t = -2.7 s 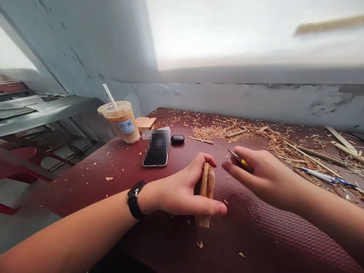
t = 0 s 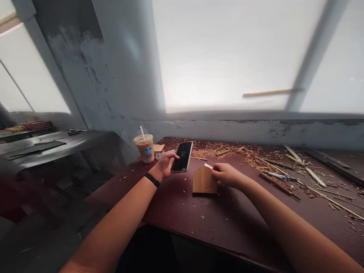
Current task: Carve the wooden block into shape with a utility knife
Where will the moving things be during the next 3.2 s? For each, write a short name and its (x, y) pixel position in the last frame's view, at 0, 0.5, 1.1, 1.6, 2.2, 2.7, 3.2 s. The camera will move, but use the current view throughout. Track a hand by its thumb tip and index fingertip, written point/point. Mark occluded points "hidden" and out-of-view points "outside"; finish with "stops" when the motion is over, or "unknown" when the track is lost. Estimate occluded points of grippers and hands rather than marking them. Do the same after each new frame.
yellow-handled utility knife: (213, 168) (241, 179) stops
smartphone: (182, 156) (211, 170) (213, 178) (212, 180) (212, 179) (211, 186) (209, 186)
left hand: (184, 151)/(187, 152) (212, 178)/(209, 156) (211, 183)/(214, 161) (214, 191)/(214, 162) (212, 180)/(215, 162) (205, 176)/(213, 164) (206, 175)/(212, 166)

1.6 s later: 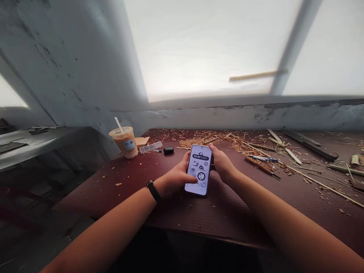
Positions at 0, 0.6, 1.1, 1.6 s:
smartphone: (198, 171) (198, 171) (196, 178) (194, 178)
left hand: (200, 182)/(199, 152) (197, 172)/(201, 152) (189, 169)/(198, 155) (190, 167)/(197, 157)
right hand: (202, 149)/(200, 150) (202, 150)/(200, 150) (209, 144)/(200, 157) (205, 146)/(197, 159)

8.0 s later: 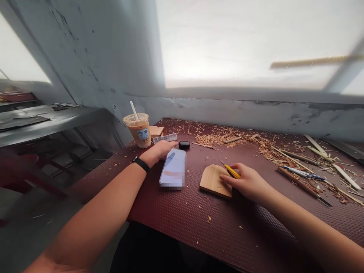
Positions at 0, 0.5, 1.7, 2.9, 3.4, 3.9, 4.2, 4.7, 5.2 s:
rounded wooden block: (216, 180) (212, 176) (197, 178) (209, 176) (208, 178) (207, 177) (204, 175) stops
yellow-handled utility knife: (231, 171) (231, 170) (221, 173) (220, 185) (220, 188) (218, 189) (219, 185) stops
left hand: (178, 146)/(177, 147) (177, 143)/(174, 142) (206, 174)/(213, 165) (220, 187)/(219, 163) (220, 190)/(221, 176) (223, 189)/(216, 178) (223, 184)/(215, 173) (221, 192)/(220, 176) (223, 187)/(214, 174)
right hand: (223, 174)/(227, 173) (220, 177)/(226, 168) (214, 180)/(218, 182) (214, 187)/(221, 190) (221, 184)/(224, 187) (228, 183)/(227, 189) (230, 184)/(227, 189) (225, 185)/(222, 187) (229, 184)/(225, 189)

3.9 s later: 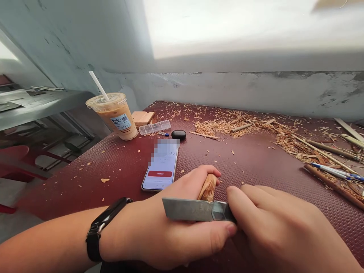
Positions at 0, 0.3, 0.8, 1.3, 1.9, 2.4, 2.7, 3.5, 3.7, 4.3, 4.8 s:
rounded wooden block: (208, 192) (203, 187) (206, 193) (203, 188) (203, 186) (203, 190) (199, 182) (199, 183) (200, 183) (200, 183) (223, 215)
yellow-handled utility knife: (225, 212) (227, 204) (222, 210) (223, 207) (217, 200) (219, 204) (219, 198) (217, 195) (220, 199) (219, 195) (242, 230)
left hand: (237, 232)/(223, 201) (237, 221)/(221, 192) (235, 238)/(230, 199) (237, 224)/(219, 190) (236, 225)/(228, 188) (233, 222)/(224, 195) (232, 217)/(218, 182) (229, 215)/(221, 185) (230, 218)/(220, 184) (231, 209)/(220, 188) (245, 255)/(228, 238)
right hand: (242, 206)/(242, 219) (246, 207)/(241, 217) (236, 207)/(232, 213) (245, 209)/(239, 221) (223, 204)/(221, 203) (228, 200)/(227, 210) (237, 207)/(231, 216) (235, 193)/(228, 204) (240, 199)/(231, 211) (237, 195)/(231, 209) (241, 206)/(242, 221)

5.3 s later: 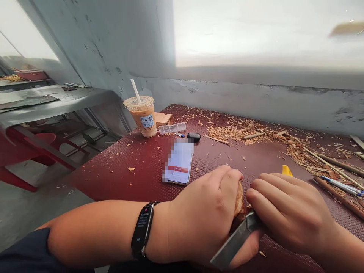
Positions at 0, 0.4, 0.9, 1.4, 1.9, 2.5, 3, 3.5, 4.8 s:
rounded wooden block: (239, 202) (238, 201) (235, 198) (233, 195) (229, 190) (226, 178) (222, 169) (222, 171) (226, 181)
yellow-handled utility knife: (254, 220) (250, 217) (250, 214) (246, 213) (244, 205) (240, 194) (239, 185) (237, 185) (236, 196)
left hand: (257, 231)/(247, 192) (257, 230)/(249, 192) (258, 231)/(245, 181) (250, 227)/(241, 174) (250, 218)/(237, 170) (252, 208)/(239, 170) (251, 196)/(234, 165) (249, 197)/(238, 166) (251, 212)/(244, 174)
right hand: (255, 199)/(255, 212) (251, 197)/(257, 211) (250, 194)/(256, 209) (248, 194)/(253, 207) (246, 186)/(252, 202) (249, 183)/(251, 199) (250, 186)/(249, 197) (240, 189)/(243, 196) (248, 187)/(245, 196)

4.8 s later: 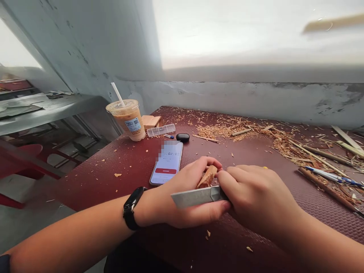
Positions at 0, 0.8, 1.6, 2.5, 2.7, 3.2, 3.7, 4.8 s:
yellow-handled utility knife: (220, 193) (216, 192) (218, 190) (222, 190) (219, 196) (222, 185) (221, 196) (222, 194)
left hand: (230, 209)/(225, 171) (227, 208)/(222, 171) (229, 201)/(225, 173) (230, 202)/(222, 171) (231, 218)/(226, 173) (231, 201)/(221, 175) (235, 214)/(227, 182) (234, 213)/(217, 179)
right hand: (231, 183)/(229, 192) (231, 185)/(227, 194) (232, 183)/(229, 193) (237, 186)/(234, 199) (233, 186)/(233, 198) (241, 186)/(236, 197) (235, 187)/(236, 200) (239, 193)/(235, 206)

